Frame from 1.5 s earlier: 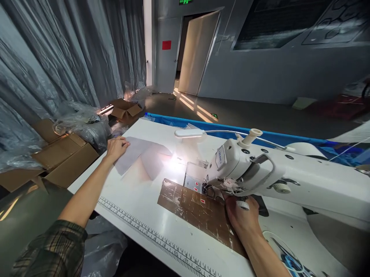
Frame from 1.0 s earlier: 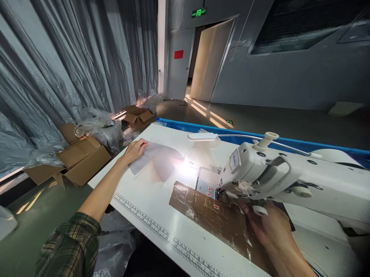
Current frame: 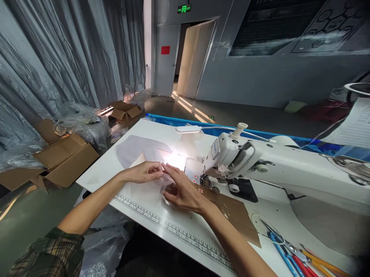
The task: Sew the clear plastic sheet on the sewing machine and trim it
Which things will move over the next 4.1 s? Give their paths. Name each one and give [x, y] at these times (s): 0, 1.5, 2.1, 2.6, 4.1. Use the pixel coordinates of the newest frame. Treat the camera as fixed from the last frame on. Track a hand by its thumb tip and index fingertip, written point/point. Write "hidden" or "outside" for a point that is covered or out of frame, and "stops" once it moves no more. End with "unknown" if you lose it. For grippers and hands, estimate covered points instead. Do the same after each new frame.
clear plastic sheet: [161, 180] [195, 199] [197, 199] [207, 206] [189, 195]
left hand: [165, 174]/[159, 176] [185, 167]/[180, 168] [184, 172]/[178, 173] [193, 196]/[197, 188] [183, 189]/[186, 175]
right hand: [166, 192]/[159, 170] [208, 185]/[210, 193] [208, 192]/[211, 200] [214, 190]/[219, 197] [207, 193]/[197, 182]

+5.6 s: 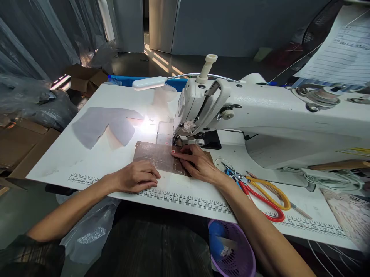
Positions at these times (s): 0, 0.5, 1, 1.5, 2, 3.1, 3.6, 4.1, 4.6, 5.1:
clear plastic sheet: [162, 163] [163, 163] [162, 163] [162, 161] [163, 158] [163, 157] [160, 156] [165, 156] stops
left hand: [157, 183]/[157, 185] [158, 184]/[158, 186] [158, 186]/[159, 188] [157, 187]/[159, 189] [168, 158]/[168, 155] [170, 153]/[173, 139] [172, 153]/[172, 141] [168, 163]/[169, 156] [169, 161]/[169, 150] [171, 154]/[169, 153]
right hand: [182, 160]/[171, 154] [183, 160]/[172, 155] [182, 161]/[171, 156] [183, 167]/[171, 163] [183, 167]/[171, 164] [180, 160]/[171, 154] [181, 159]/[171, 154] [181, 160]/[172, 153] [181, 159]/[173, 152] [179, 157]/[172, 148]

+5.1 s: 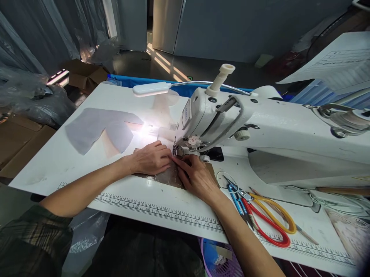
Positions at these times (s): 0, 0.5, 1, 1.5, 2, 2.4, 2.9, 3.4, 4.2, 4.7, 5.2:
clear plastic sheet: [163, 165] [163, 164] [164, 161] [164, 161] [165, 161] [166, 161] [164, 159] [164, 157] [162, 154] [161, 151] [161, 148]
left hand: [170, 164]/[167, 163] [163, 173]/[162, 174] [165, 166]/[166, 168] [167, 174]/[168, 178] [167, 174]/[165, 176] [166, 178]/[163, 177] [163, 180]/[164, 174] [165, 175]/[168, 166] [166, 171]/[169, 157] [167, 169]/[170, 155] [168, 168]/[170, 152]
right hand: [179, 168]/[171, 158] [188, 164]/[179, 160] [186, 160]/[177, 153] [183, 166]/[173, 158] [183, 166]/[172, 159] [182, 166]/[173, 158] [181, 168]/[172, 159] [180, 167]/[172, 157] [180, 166]/[173, 156] [185, 165]/[176, 158] unknown

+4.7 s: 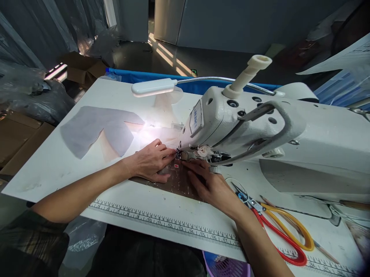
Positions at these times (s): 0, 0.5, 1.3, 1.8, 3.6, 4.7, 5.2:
clear plastic sheet: [163, 155] [163, 151] [158, 146] [162, 144] [159, 195] [157, 191] [157, 189]
scissors with red and yellow handles: [279, 228] [279, 228] [279, 228] [279, 228] [279, 228] hidden [203, 225]
left hand: [170, 175]/[173, 158] [171, 174]/[173, 155] [173, 174]/[169, 157] [171, 134]/[174, 133] [176, 205]/[182, 176] [174, 197]/[177, 165] [173, 194]/[174, 159]

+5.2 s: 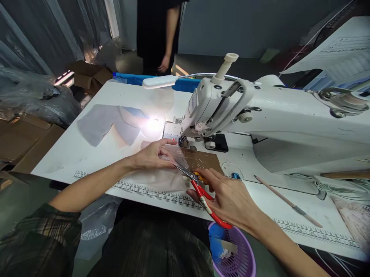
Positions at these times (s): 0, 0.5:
right hand: [192, 188]/[194, 174] [190, 187]/[194, 181]

